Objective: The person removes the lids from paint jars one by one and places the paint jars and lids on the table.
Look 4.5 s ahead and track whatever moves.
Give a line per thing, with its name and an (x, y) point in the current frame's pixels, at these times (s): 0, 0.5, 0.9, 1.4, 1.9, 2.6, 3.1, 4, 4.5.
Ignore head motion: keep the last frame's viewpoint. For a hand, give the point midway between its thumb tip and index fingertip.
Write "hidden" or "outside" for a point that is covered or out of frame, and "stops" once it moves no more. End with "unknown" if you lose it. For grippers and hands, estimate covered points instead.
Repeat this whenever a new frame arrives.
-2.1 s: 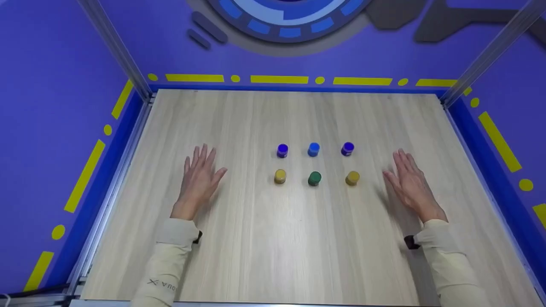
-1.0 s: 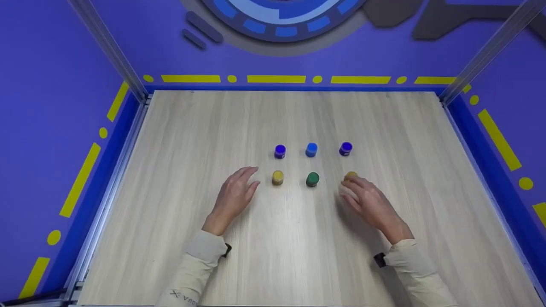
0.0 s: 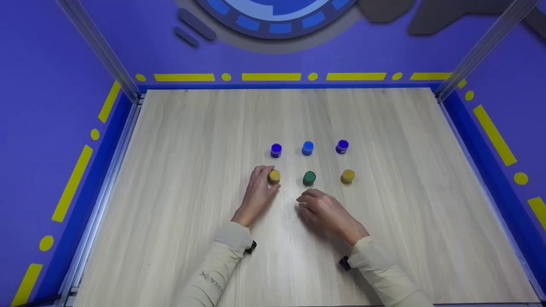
yellow paint jar: (274, 179) (274, 179) (277, 185) (282, 198) (282, 208) (279, 208) (279, 207) (279, 209) hidden
yellow jar lid: (274, 175) (274, 175) (277, 182) (282, 195) (283, 204) (280, 205) (281, 203) (282, 206) hidden
left hand: (279, 180) (280, 180) (283, 186) (287, 199) (286, 208) (284, 212) (287, 210) (288, 212) (281, 212)
right hand: (302, 208) (294, 199) (294, 195) (291, 198) (283, 209) (282, 209) (282, 211) (288, 204) (282, 208)

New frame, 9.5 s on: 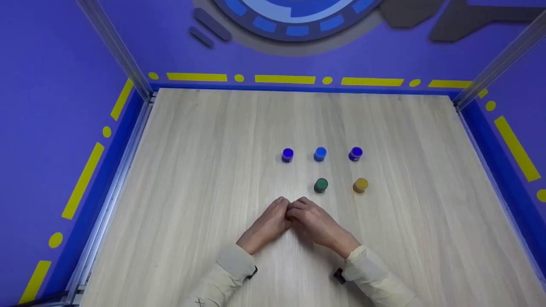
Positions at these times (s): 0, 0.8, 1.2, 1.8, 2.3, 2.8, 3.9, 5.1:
right hand: (291, 221) (300, 208) (294, 216) (293, 216) (292, 218) (291, 221) (296, 211) (292, 216)

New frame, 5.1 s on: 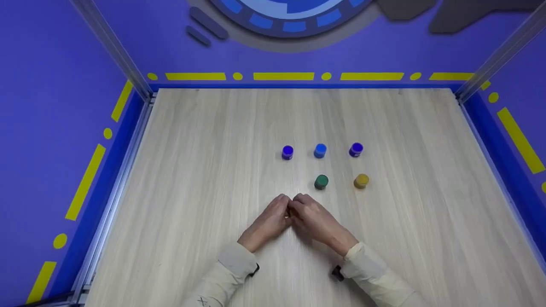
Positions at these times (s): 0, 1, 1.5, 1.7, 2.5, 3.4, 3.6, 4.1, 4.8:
yellow paint jar: hidden hidden (293, 213) (289, 212) (261, 200) (240, 182) (237, 179) (231, 170) (226, 159)
yellow jar lid: hidden hidden (300, 209) (303, 210) (297, 216) (294, 218) (293, 219) (291, 217) (288, 215)
left hand: (294, 216) (296, 216) (297, 217) (292, 216) (266, 204) (245, 188) (242, 184) (236, 175) (231, 165)

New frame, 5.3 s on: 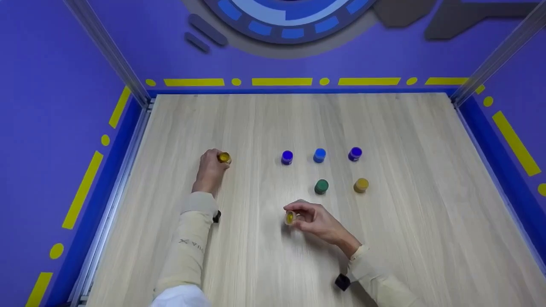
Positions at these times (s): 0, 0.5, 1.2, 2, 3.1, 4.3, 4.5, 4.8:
yellow jar lid: (290, 217) (289, 216) (276, 188) (260, 160) (237, 156) stops
right hand: (293, 220) (291, 218) (278, 191) (258, 164) (241, 160) (242, 159) (251, 151) (272, 140)

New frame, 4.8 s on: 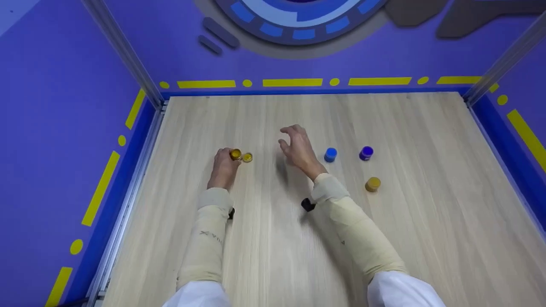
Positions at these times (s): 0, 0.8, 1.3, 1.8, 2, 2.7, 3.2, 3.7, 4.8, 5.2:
purple paint jar: (298, 156) (297, 155) (295, 161) (294, 181) (294, 187) (297, 208) (295, 212) stops
left hand: (241, 160) (239, 161) (239, 167) (266, 185) (274, 197) (295, 215) (297, 218) (297, 217) stops
right hand: (283, 139) (296, 156) (298, 163) (300, 182) (300, 189) (300, 213) (299, 216) stops

